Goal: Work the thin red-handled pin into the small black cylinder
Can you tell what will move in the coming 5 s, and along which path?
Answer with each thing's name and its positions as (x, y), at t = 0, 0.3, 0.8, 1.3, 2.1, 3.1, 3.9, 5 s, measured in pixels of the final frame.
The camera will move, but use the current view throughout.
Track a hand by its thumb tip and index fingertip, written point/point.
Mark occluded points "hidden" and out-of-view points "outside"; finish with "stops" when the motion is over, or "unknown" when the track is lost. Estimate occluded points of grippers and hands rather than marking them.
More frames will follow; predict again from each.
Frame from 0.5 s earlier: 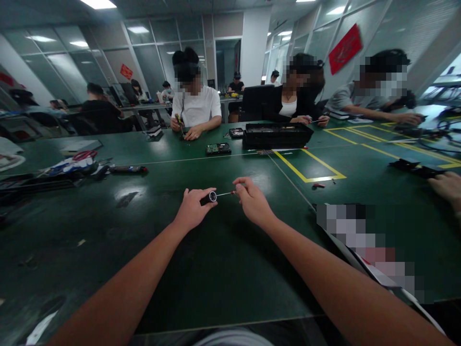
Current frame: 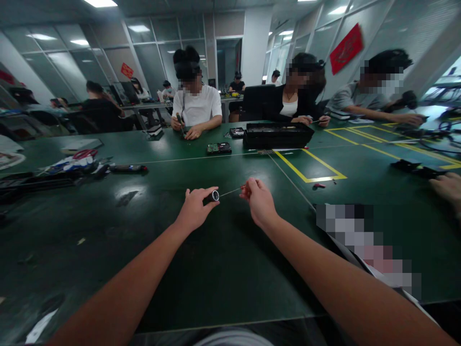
thin red-handled pin: (236, 190) (235, 187) (232, 191) (227, 192) (227, 194) (235, 193) (233, 190) (230, 194)
right hand: (249, 177)/(246, 183) (244, 178)/(241, 182) (236, 179)/(243, 197) (235, 190)/(231, 185) (233, 187)/(230, 192) (245, 178)/(242, 185) (240, 178)/(238, 185) (237, 181)/(233, 189)

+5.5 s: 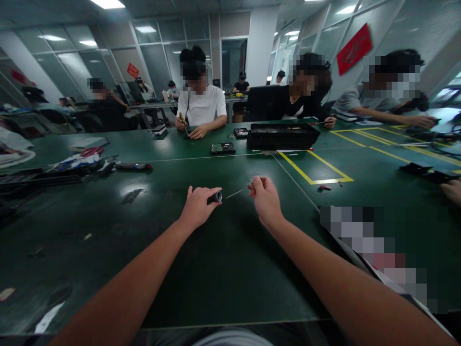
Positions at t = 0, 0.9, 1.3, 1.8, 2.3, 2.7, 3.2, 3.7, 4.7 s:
thin red-handled pin: (241, 190) (235, 192) (235, 195) (235, 192) (237, 193) (238, 190) (240, 189) (241, 187) (239, 179)
right hand: (254, 176)/(250, 182) (240, 185)/(239, 190) (242, 182)/(237, 189) (242, 185)/(240, 184) (245, 183)/(243, 184) (251, 177)/(247, 184) (251, 177)/(247, 183) (248, 179)/(246, 182) (244, 181)/(241, 176)

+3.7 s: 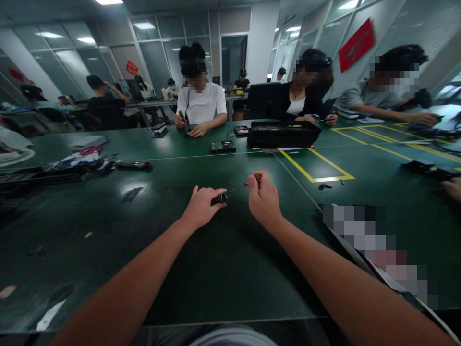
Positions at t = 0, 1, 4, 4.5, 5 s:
small black cylinder with silver rim: (220, 199) (220, 192) hidden hidden (69, 207)

